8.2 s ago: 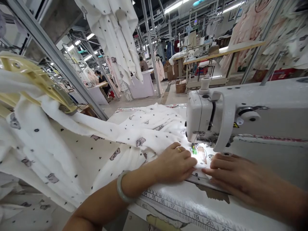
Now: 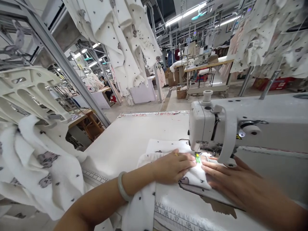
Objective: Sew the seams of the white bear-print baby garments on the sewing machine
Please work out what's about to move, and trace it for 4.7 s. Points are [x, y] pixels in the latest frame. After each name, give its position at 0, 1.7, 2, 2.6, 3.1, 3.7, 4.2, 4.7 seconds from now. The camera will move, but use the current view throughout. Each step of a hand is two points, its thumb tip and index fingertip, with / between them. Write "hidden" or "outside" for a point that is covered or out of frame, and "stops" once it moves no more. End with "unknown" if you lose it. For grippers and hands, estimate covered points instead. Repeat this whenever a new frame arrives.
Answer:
small white bear-print ruffled garment piece: [156, 168] [152, 172] [148, 176] [148, 175] [156, 188] [159, 200] [162, 190] [165, 189]
left hand: [189, 170]/[197, 167] [188, 166]/[198, 172] [183, 155]/[196, 163] [180, 152]/[192, 157] [164, 142]/[166, 138] [193, 182]/[198, 175] [190, 173]/[199, 167] [188, 170]/[198, 166]

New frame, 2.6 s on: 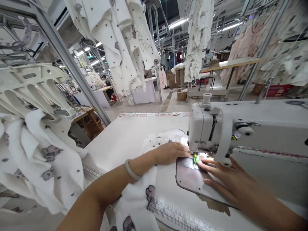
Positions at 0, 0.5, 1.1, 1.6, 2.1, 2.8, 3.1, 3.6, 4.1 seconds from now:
small white bear-print ruffled garment piece: [147, 173] [155, 185] [157, 196] [160, 187] [163, 186] [163, 182] [165, 183] [166, 174] [164, 169]
left hand: [179, 152]/[191, 157] [164, 142]/[166, 138] [191, 180]/[195, 174] [188, 172]/[196, 167] [187, 170]/[196, 166] [185, 168]/[194, 169] [186, 171]/[195, 174] [180, 159]/[194, 162] [160, 145]/[159, 142]
right hand: [204, 179]/[196, 166] [206, 183]/[195, 174] [203, 196]/[190, 178] [204, 184]/[194, 170] [207, 184]/[196, 172] [207, 183]/[197, 172] [205, 185]/[192, 171] [205, 182]/[197, 172] [207, 182]/[199, 176]

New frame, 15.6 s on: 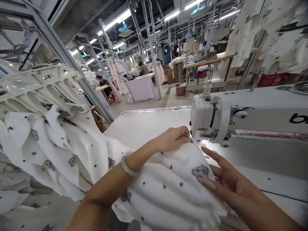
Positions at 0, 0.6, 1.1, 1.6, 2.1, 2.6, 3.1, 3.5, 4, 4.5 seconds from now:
large white bear-print garment panel: [161, 180] [165, 174] [166, 171] [165, 174] [167, 177] [167, 178] [164, 175] [163, 173] [162, 172] [160, 170]
left hand: [191, 141]/[187, 141] [196, 148]/[192, 147] [195, 155]/[194, 156] [194, 154]/[196, 156] [196, 155]/[194, 155] [198, 155]/[191, 155] [194, 152]/[193, 152] [192, 148]/[192, 148] [193, 153]/[194, 149] [193, 168]/[194, 170]
right hand: [207, 172]/[204, 147] [214, 165]/[199, 161] [214, 170]/[200, 168] [207, 166]/[196, 161] [209, 166]/[198, 162] [210, 167]/[198, 164] [207, 167]/[195, 158] [207, 162]/[197, 157] [214, 179]/[207, 172] unknown

